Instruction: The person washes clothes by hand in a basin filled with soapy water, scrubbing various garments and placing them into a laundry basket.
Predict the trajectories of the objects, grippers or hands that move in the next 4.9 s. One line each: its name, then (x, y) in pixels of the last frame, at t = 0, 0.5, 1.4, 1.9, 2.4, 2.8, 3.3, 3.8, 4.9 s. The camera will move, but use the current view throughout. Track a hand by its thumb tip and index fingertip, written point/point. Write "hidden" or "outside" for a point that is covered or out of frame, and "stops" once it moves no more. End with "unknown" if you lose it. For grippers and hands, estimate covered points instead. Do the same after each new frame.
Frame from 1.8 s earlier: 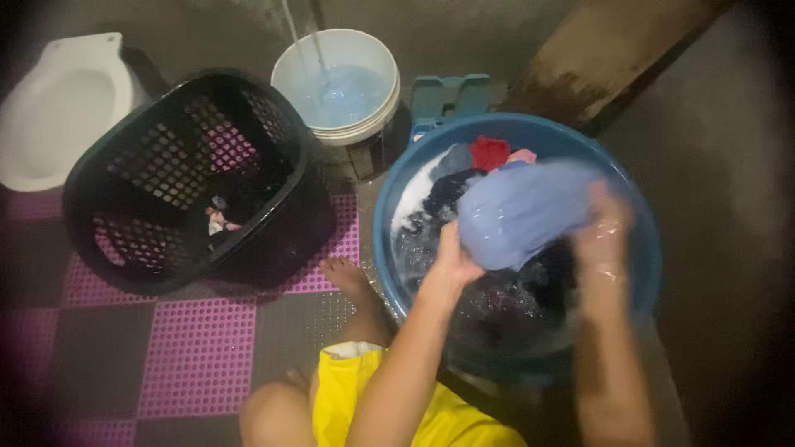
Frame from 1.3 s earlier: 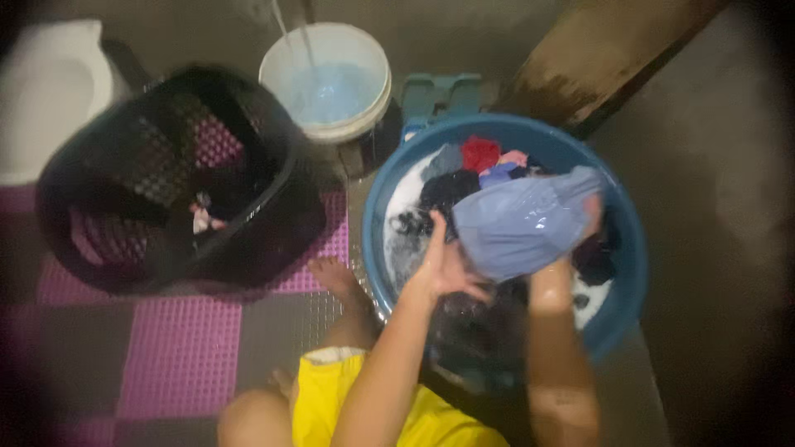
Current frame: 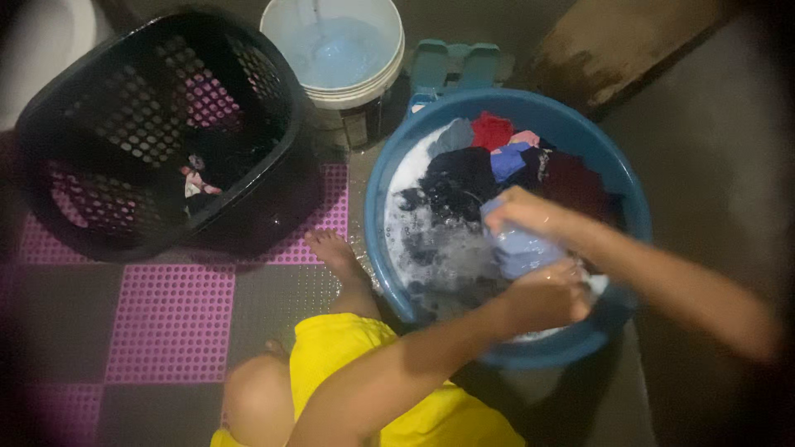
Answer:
light blue garment: (524, 248) (500, 272) (264, 138) stops
black garment: (460, 176) (460, 176) (463, 199) (463, 247) (528, 182) (489, 204) (424, 190) (449, 217) (476, 254)
left hand: (571, 300)/(570, 297) (530, 311)/(532, 304) (410, 177)/(409, 158) (434, 225)/(439, 205) (434, 155)/(435, 139) (472, 159)/(469, 152) (420, 140)/(422, 125) (368, 174)/(354, 174) (462, 204)/(453, 208)
right hand: (493, 226)/(497, 232) (475, 240)/(477, 244) (459, 233)/(469, 212) (478, 261)/(478, 249) (583, 194)/(594, 168) (509, 204)/(523, 190) (468, 241)/(463, 230) (520, 212)/(521, 211) (494, 225)/(482, 225)

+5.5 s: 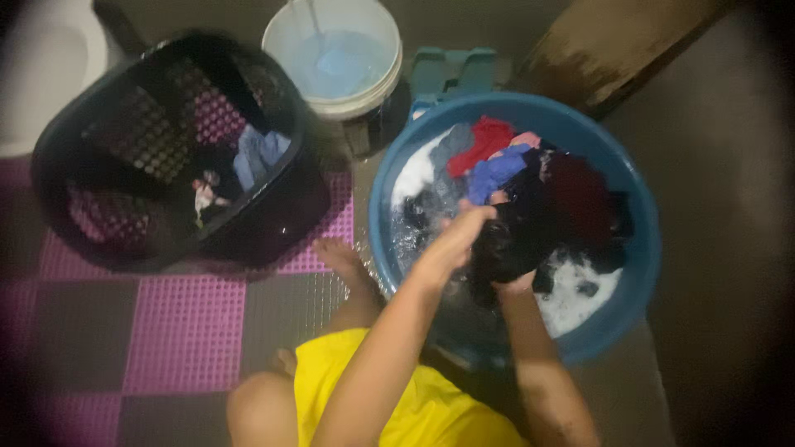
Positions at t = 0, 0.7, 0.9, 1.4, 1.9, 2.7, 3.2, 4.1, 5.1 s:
black garment: (509, 246) (507, 231) (513, 220) (527, 272) (411, 122) (223, 165) stops
royal blue garment: (496, 174) (496, 174) (496, 174) (496, 174) (496, 174) (502, 194) (471, 241) (454, 244) (467, 231)
red garment: (483, 143) (483, 143) (483, 143) (483, 143) (483, 143) (483, 143) (483, 143) (476, 198) (465, 249)
left hand: (493, 209)/(494, 202) (496, 206)/(489, 202) (512, 225)/(502, 216) (565, 317)/(568, 319) (374, 138)/(345, 131) (415, 192)/(402, 173) (429, 214)/(424, 197) (430, 225)/(430, 210) (475, 228)/(448, 184)
right hand: (543, 210)/(516, 194) (530, 213)/(521, 212) (522, 207)/(515, 211) (489, 266)/(489, 267) (460, 66)/(419, 76) (456, 256)/(465, 239) (478, 300)/(482, 278) (461, 278)/(465, 277) (472, 233)/(472, 227)

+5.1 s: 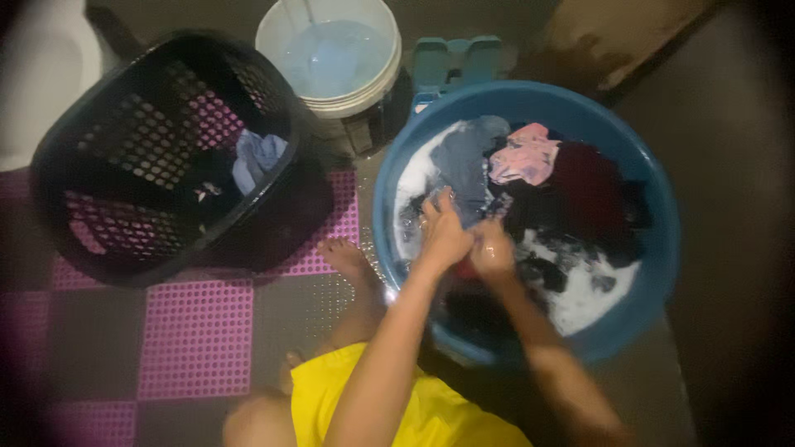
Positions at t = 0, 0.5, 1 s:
royal blue garment: (471, 233) (480, 225) (523, 215)
red garment: (465, 268) (448, 256) (505, 337)
left hand: (478, 233)/(448, 188) (467, 207)/(470, 212) (512, 216)/(517, 209)
right hand: (476, 235)/(476, 229) (481, 240)/(476, 241) (555, 208)/(521, 197)

